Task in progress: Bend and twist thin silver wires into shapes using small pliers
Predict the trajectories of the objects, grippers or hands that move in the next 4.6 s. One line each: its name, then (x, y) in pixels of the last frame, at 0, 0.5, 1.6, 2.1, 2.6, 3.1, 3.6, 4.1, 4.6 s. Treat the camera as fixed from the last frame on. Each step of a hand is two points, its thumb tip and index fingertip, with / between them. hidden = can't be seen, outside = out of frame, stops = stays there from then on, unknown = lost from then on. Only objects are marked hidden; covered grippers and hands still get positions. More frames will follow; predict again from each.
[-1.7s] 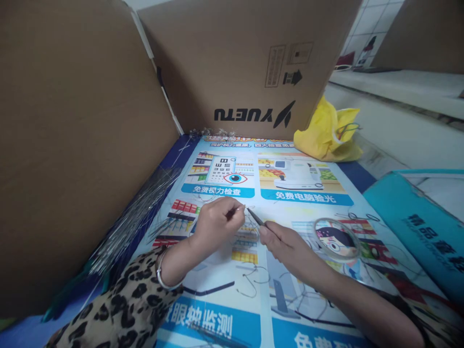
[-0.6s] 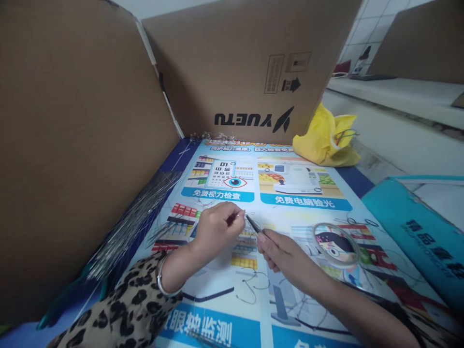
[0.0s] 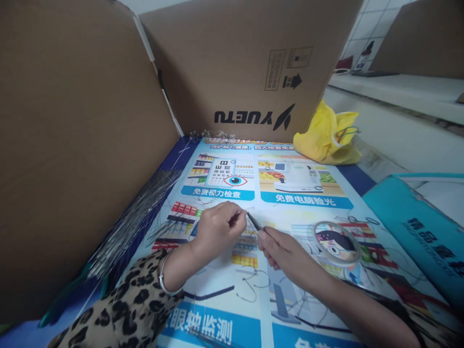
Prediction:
small needle-nose pliers: (257, 225) (259, 225) (258, 226) (256, 230) (274, 220) (266, 222) (271, 218) (270, 220) (269, 221)
left hand: (241, 212)/(240, 220) (240, 214)/(244, 219) (238, 216)/(244, 219) (239, 214)/(243, 220) (230, 215)/(229, 222) (241, 218)/(239, 221) (238, 222)/(242, 214) (243, 214)/(244, 221) (244, 213)/(246, 220)
right hand: (259, 231)/(264, 250) (260, 229)/(265, 249) (258, 231)/(267, 252) (256, 235)/(269, 253) (271, 226)/(280, 226) (266, 228)/(276, 228) (266, 223)/(276, 225) (266, 225)/(276, 227) (265, 227)/(274, 227)

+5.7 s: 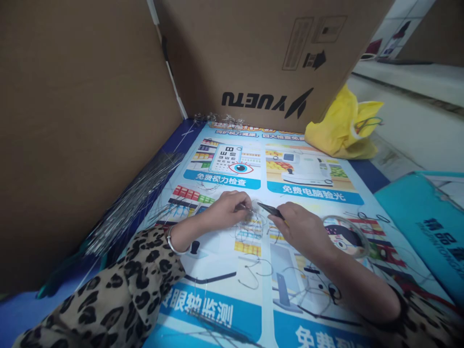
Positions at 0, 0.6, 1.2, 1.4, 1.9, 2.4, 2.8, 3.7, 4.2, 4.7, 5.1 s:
left hand: (246, 210)/(251, 211) (241, 209)/(246, 209) (244, 212)/(244, 215) (247, 212)/(247, 216) (255, 217)/(253, 220) (247, 216)/(253, 218) (246, 214)/(251, 219) (249, 216)/(248, 222) (252, 219)/(250, 223) stops

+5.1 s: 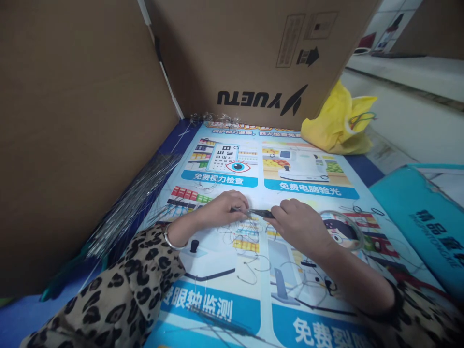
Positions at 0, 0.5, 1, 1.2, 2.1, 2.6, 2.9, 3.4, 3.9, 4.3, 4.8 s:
left hand: (248, 218)/(246, 219) (248, 217)/(244, 218) (241, 216)/(244, 219) (241, 216)/(244, 218) (245, 215)/(245, 218) (242, 215)/(244, 218) (241, 216)/(243, 218) (245, 215)/(244, 217) (242, 209)/(243, 212) stops

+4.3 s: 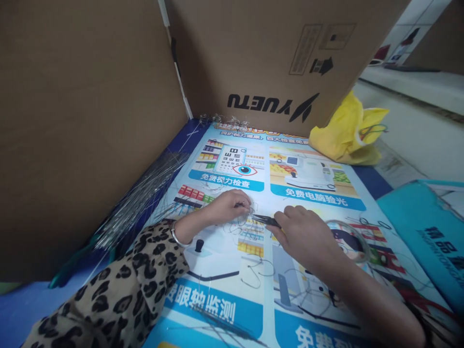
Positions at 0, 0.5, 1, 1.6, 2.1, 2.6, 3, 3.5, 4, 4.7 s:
bent silver wire shape: (244, 221) (244, 222) (244, 223) (246, 222) (247, 220) (247, 221) (248, 222) (248, 223) (248, 225) (254, 221)
left hand: (248, 210)/(248, 214) (248, 209)/(249, 215) (248, 210)/(249, 213) (251, 209)/(252, 213) (250, 207)/(252, 212) (251, 207)/(253, 213) (253, 209)/(253, 215) (253, 208)/(253, 213) (253, 219)/(255, 214) (251, 211)/(256, 212)
right hand: (270, 225)/(278, 225) (267, 224)/(278, 226) (270, 223)/(281, 223) (271, 223)/(281, 224) (273, 224)/(283, 225) (271, 225)/(281, 225) (272, 228)/(280, 228) (273, 227)/(282, 228) (274, 226)/(282, 227) (279, 221)/(287, 224)

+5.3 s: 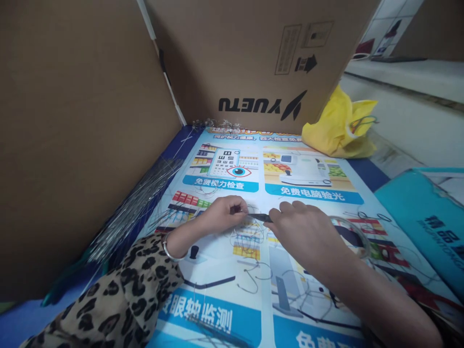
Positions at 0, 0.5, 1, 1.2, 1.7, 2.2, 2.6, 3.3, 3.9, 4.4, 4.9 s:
small needle-nose pliers: (265, 217) (265, 218) (265, 219) (266, 218) (266, 220) (266, 221) (266, 221) (265, 215) (267, 215) (277, 207) (280, 216)
bent silver wire shape: (247, 225) (247, 227) (247, 225) (248, 225) (249, 225) (248, 225) (248, 225) (247, 223) (248, 222) (241, 211) (247, 217)
left hand: (245, 215)/(245, 217) (243, 216)/(248, 218) (244, 216)/(248, 218) (243, 216)/(248, 218) (245, 217)/(249, 219) (243, 217)/(247, 219) (243, 217)/(247, 219) (242, 218)/(243, 221) (243, 216)/(246, 222) (240, 204)/(239, 207) (247, 206)/(244, 211)
right hand: (270, 223)/(280, 224) (271, 223)/(281, 225) (271, 224)/(281, 225) (271, 222)/(280, 224) (274, 224)/(283, 227) (272, 226)/(283, 229) (273, 225)/(282, 229) (268, 222)/(278, 221) (270, 221)/(280, 221) (278, 212)/(289, 213) (279, 218)/(291, 222)

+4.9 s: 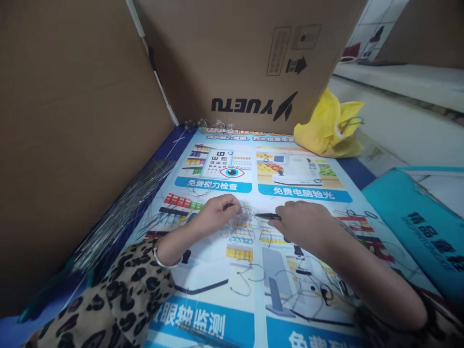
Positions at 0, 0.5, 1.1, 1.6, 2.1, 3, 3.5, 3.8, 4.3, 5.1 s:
small needle-nose pliers: (273, 217) (267, 214) (263, 212) (265, 206) (271, 195) (263, 207) (261, 208) (262, 208) (262, 206) (257, 212)
left hand: (239, 207)/(237, 213) (239, 212)/(240, 219) (239, 216)/(243, 221) (241, 211)/(244, 213) (234, 210)/(237, 214) (230, 211)/(235, 210) (231, 212)/(235, 208) (230, 212)/(235, 210) (231, 211)/(235, 214) (232, 214)/(235, 218)
right hand: (272, 219)/(283, 222) (267, 216)/(277, 220) (262, 215)/(270, 218) (264, 209)/(273, 212) (269, 200)/(278, 201) (270, 209)/(275, 208) (275, 207)/(270, 204) (272, 208)/(271, 205) (268, 208)/(273, 206) (266, 210)/(268, 209)

